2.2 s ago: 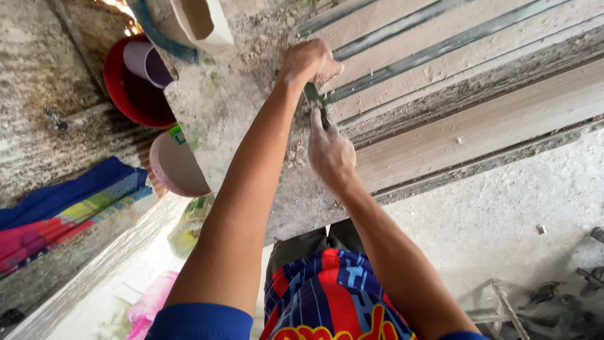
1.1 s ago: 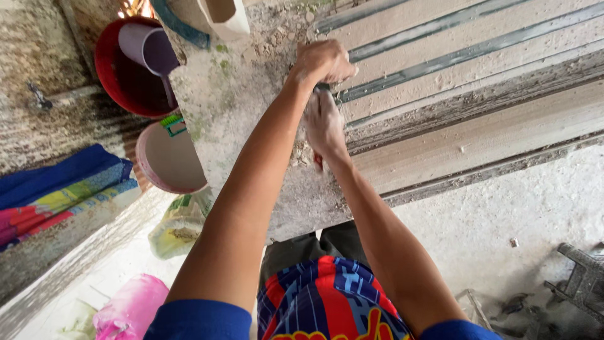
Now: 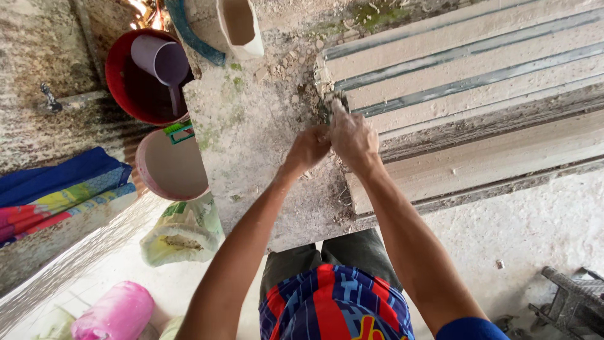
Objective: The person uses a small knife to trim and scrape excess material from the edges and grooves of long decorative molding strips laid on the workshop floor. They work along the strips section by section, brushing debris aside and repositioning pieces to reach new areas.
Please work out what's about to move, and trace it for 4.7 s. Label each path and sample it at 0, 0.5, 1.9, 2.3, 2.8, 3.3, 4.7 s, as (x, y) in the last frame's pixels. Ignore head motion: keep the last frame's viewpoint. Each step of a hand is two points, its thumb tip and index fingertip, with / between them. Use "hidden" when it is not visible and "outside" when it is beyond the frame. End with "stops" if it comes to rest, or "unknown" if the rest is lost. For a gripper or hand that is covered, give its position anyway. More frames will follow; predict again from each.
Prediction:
small knife with red-tipped wooden handle: (326, 115) (334, 113) (325, 109) (323, 98) (326, 88) (332, 97) (340, 92)
left hand: (336, 134)/(335, 137) (328, 73)/(320, 83) (337, 72)/(330, 76) (349, 69)/(337, 78) (233, 129)/(211, 125) (250, 127)/(219, 123) (256, 127)/(224, 122)
right hand: (338, 111)/(337, 103) (326, 117)/(326, 101) (315, 110)/(317, 94) (314, 101)/(314, 97) (314, 99)/(319, 79) (322, 90)/(326, 76) (333, 94)/(343, 78)

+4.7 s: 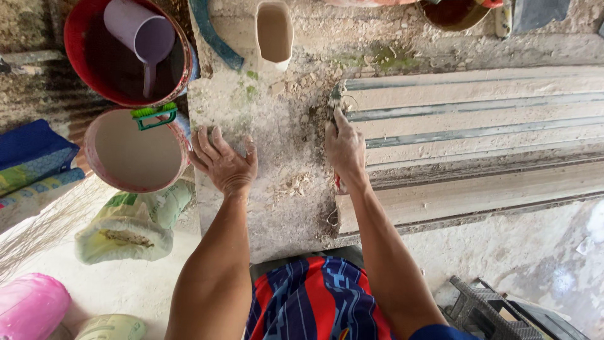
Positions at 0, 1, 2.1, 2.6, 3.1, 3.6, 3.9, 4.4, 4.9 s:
small knife with red-tipped wooden handle: (337, 123) (369, 152) (357, 113) (356, 108) (359, 115) (232, 238) (237, 220) (231, 275) (343, 226)
left hand: (248, 139)/(215, 128) (251, 139)/(216, 127) (251, 137)/(218, 126) (253, 139)/(221, 127) (256, 133)/(224, 123) (176, 147)/(161, 131) (153, 202)/(166, 195) (183, 226)/(202, 216) (179, 215)/(180, 219)
right hand: (332, 125)/(341, 110) (363, 140)/(364, 129) (344, 106)/(345, 97) (347, 105)/(348, 103) (354, 116)/(362, 110) (234, 238)/(212, 225) (249, 234)/(236, 219) (229, 268)/(226, 254) (340, 235)/(343, 218)

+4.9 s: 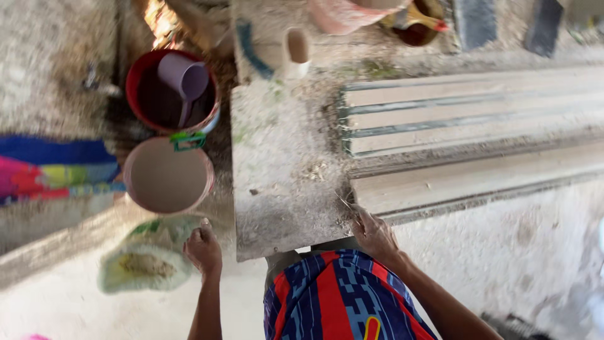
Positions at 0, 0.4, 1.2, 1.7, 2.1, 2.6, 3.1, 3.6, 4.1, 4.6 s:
small knife with red-tipped wooden handle: (357, 215) (416, 303) (428, 336) outside outside (543, 323) outside outside outside outside
left hand: (205, 225)/(205, 231) (241, 183)/(235, 190) (441, 229)/(444, 217) (505, 219)/(498, 213) (580, 197)/(570, 190) outside outside outside outside outside
right hand: (355, 223)/(355, 209) (404, 295)/(413, 301) (426, 327)/(416, 336) (445, 336)/(438, 337) (510, 331)/(502, 332) (541, 300)/(533, 303) outside outside outside outside

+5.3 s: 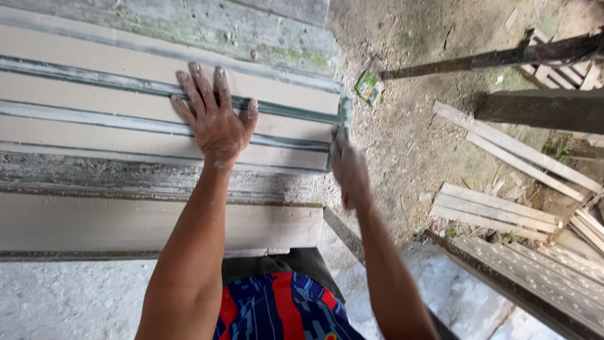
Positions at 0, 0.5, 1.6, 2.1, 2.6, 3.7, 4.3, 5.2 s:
small knife with red-tipped wooden handle: (342, 156) (346, 147) (338, 190) (338, 190) (339, 200) (355, 126) (356, 133) (363, 155)
left hand: (252, 100)/(218, 69) (253, 99)/(219, 68) (256, 102)/(223, 72) (256, 104)/(221, 72) (257, 107)/(222, 76) (255, 109)/(220, 77) (256, 109)/(220, 77) (251, 112)/(214, 81)
right hand: (336, 146)/(339, 132) (342, 118)/(345, 107) (339, 169)/(338, 159) (336, 184)/(338, 172) (339, 180)/(338, 172) (351, 118)/(348, 117) (350, 123)/(347, 117) (358, 134)/(350, 129)

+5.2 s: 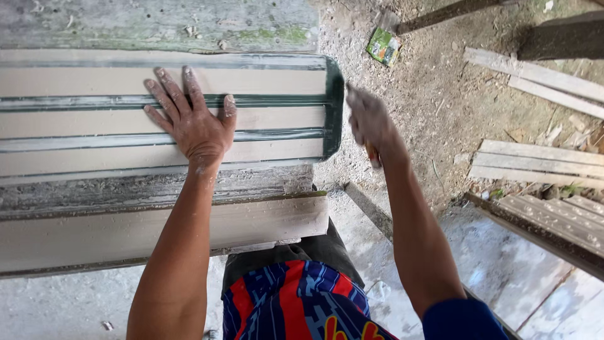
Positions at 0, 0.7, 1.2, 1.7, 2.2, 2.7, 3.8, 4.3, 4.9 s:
small knife with red-tipped wooden handle: (361, 123) (320, 182) (309, 197) (330, 163) (331, 152) (340, 102) (377, 90) (329, 225) (323, 173)
right hand: (351, 99)/(344, 95) (318, 172)/(322, 165) (322, 174)/(323, 159) (327, 149)/(328, 134) (323, 137)/(326, 124) (330, 88)/(331, 82) (355, 75)/(365, 80) (329, 212)/(331, 201) (322, 160)/(317, 156)

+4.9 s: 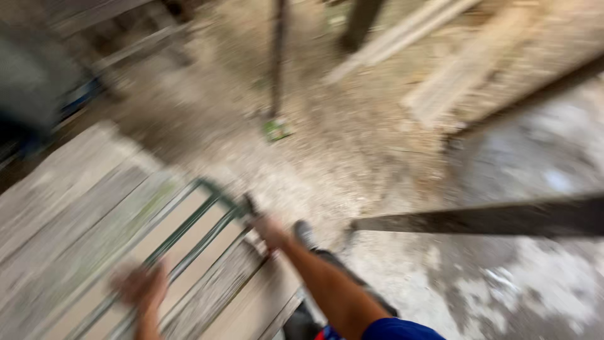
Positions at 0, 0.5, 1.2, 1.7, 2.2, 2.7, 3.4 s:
small knife with red-tipped wooden handle: (259, 222) (273, 210) (172, 250) (122, 264) (132, 245) (244, 228) (261, 177)
small flat metal scraper blade: hidden hidden (248, 235) (248, 235) (288, 247) (220, 253) (138, 329)
left hand: (164, 253)/(128, 258) (218, 252)/(186, 244) (179, 270)/(182, 258) (112, 282)/(118, 264) (130, 251)/(135, 240) (235, 247)/(227, 234) (197, 291)/(184, 298)
right hand: (243, 215)/(249, 216) (256, 210)/(260, 210) (174, 256)/(177, 256) (297, 247)/(301, 233) (310, 258)/(314, 248) (252, 238)/(248, 240) (257, 184)/(266, 188)

